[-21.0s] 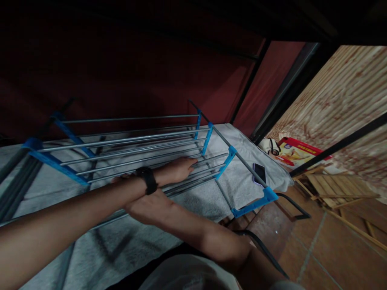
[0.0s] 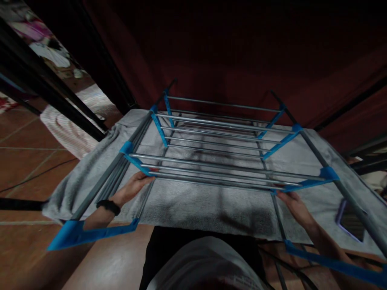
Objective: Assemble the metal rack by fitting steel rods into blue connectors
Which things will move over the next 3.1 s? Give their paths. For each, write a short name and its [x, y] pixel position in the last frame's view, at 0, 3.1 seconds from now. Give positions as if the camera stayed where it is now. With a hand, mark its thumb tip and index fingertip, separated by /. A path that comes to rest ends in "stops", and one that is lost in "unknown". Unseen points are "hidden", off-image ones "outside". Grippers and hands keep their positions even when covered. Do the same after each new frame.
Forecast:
left hand: [155, 178]/[156, 174] [134, 174]/[141, 167]
right hand: [279, 192]/[276, 189] [293, 208]/[291, 203]

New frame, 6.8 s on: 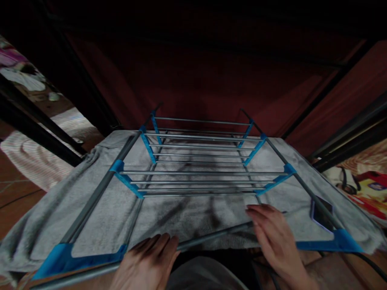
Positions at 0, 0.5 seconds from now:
left hand: [173, 250]/[179, 248] [193, 247]/[200, 249]
right hand: [257, 225]/[248, 215] [240, 234]/[230, 224]

